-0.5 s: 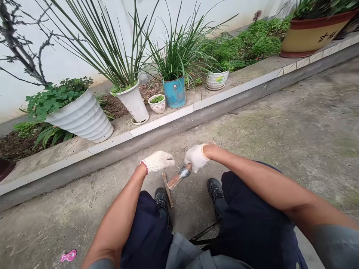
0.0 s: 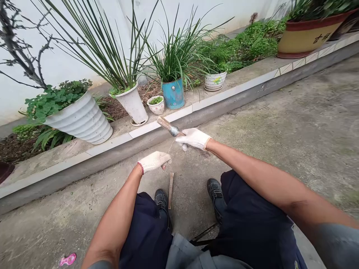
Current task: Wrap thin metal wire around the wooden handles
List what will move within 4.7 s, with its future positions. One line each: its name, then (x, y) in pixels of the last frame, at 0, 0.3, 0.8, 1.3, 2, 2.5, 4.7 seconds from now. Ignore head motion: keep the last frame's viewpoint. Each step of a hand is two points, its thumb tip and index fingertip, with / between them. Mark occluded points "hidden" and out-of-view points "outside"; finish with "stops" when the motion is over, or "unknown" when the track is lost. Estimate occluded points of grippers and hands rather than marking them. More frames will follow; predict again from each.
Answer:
wooden handle with thick wire coil: (183, 137) (184, 141) (186, 150) (194, 148) (184, 134) (196, 160) (189, 172)
thin metal wire: (171, 146) (175, 153) (173, 156) (176, 155) (173, 145) (180, 165) (176, 170)

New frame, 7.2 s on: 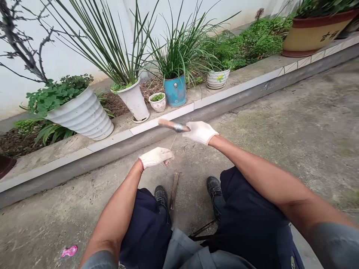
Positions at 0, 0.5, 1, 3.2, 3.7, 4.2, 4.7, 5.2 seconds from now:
wooden handle with thick wire coil: (188, 130) (191, 167) (186, 127) (190, 155) (191, 154) (188, 143) (168, 148) (168, 148)
flat brown wooden handle: (174, 191) (174, 191) (174, 191) (174, 191) (199, 181) (190, 203) (188, 192) (184, 224)
thin metal wire: (173, 141) (178, 164) (173, 137) (180, 165) (184, 164) (184, 157) hidden hidden
left hand: (174, 155)/(171, 162) (176, 159)/(172, 163) (172, 148)/(172, 154) unknown
right hand: (183, 135)/(187, 135) (198, 173)/(197, 169) (181, 132)/(185, 134) (190, 165)/(192, 159) (189, 163)/(192, 156) (186, 150)/(191, 148) (173, 145)/(179, 141) (207, 202)/(203, 191)

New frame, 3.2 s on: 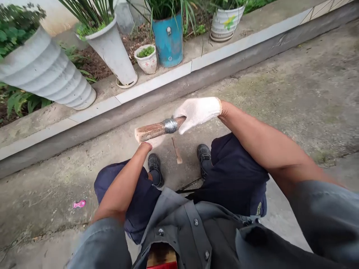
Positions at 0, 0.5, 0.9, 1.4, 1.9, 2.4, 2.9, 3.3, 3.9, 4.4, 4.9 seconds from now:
wooden handle with thick wire coil: (179, 123) (181, 122) (179, 111) (157, 117) stops
flat brown wooden handle: (177, 150) (187, 150) (180, 169) (181, 162) (175, 175) (156, 196) hidden (107, 171) (173, 130) (146, 95) (169, 111)
thin metal wire: (168, 134) (173, 134) (174, 126) hidden hidden hidden (159, 135) (157, 128) (168, 131) (151, 100) (165, 119)
right hand: (179, 134)/(182, 128) (178, 132)/(182, 125) (177, 119)/(182, 117) (164, 115)/(170, 111) (194, 167)/(192, 158) (182, 155)/(189, 148) (160, 141)/(166, 143) (157, 133)/(164, 129) (188, 131)/(186, 130) (163, 101)/(165, 100) (176, 117)/(178, 115)

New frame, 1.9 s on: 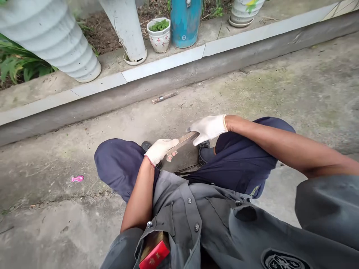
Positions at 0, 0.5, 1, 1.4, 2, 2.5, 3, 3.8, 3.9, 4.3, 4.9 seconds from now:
flat brown wooden handle: (185, 140) (183, 131) hidden (163, 69) (187, 98) (175, 44) (185, 79) (187, 70) (189, 76) (179, 61) (183, 86)
thin metal wire: hidden hidden (169, 107) (167, 100) (174, 110) (162, 74) (173, 98) (174, 85) (175, 93) (172, 87) (170, 104)
left hand: (181, 141)/(179, 147) (145, 119)/(150, 113) (170, 108)/(174, 102) unknown
right hand: (196, 146)/(194, 139) (187, 132)/(194, 128) (172, 110)/(174, 118) (167, 104)/(173, 104) (194, 112)/(192, 112) (176, 76)/(176, 76) (184, 97)/(186, 95) (184, 91)/(185, 88) (190, 96)/(189, 94) (180, 92)/(183, 89) (189, 107)/(188, 105)

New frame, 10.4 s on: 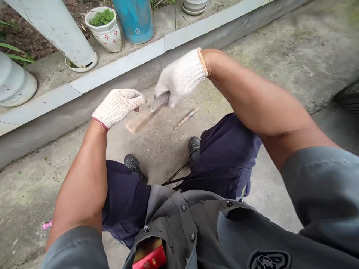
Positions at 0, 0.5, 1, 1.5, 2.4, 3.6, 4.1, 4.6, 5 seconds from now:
flat brown wooden handle: (164, 99) (174, 72) (156, 72) (176, 97) (185, 84) (157, 75) (158, 83) (160, 91) (172, 77)
thin metal wire: (148, 107) (156, 91) (145, 86) (154, 107) (161, 105) (138, 89) (156, 105) (144, 99) (154, 101)
left hand: (144, 99)/(145, 104) (153, 102)/(156, 107) (157, 98)/(160, 108) (145, 106)/(144, 111) (148, 104)/(149, 111) (139, 101)/(141, 106) (148, 113)/(151, 118) (148, 107)/(150, 114) (150, 114)/(153, 118)
right hand: (166, 102)/(171, 97) (170, 79)/(172, 78) (157, 87)/(158, 80) (181, 100)/(181, 100) (169, 87)/(181, 91) (157, 86)/(153, 78) unknown

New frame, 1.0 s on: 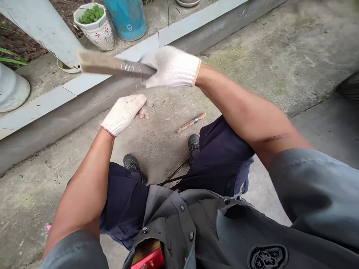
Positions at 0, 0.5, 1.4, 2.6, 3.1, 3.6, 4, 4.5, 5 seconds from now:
flat brown wooden handle: (147, 72) (170, 96) (179, 82) (148, 74) (150, 83) (152, 91) (165, 75) (145, 91) (165, 81)
thin metal wire: (136, 87) (148, 107) (155, 104) (129, 90) (150, 105) (136, 99) (147, 101) (129, 99) (144, 102)
left hand: (150, 99)/(154, 108) (139, 107)/(138, 111) (141, 105)/(143, 111) (131, 103)/(135, 107) (142, 114)/(145, 119) (140, 108)/(144, 115) (144, 115)/(147, 119) (138, 112)/(142, 117) (136, 113)/(141, 114)
right hand: (149, 86)/(150, 79) (176, 99)/(175, 99) (163, 85)/(175, 90) (148, 86)/(144, 78) unknown

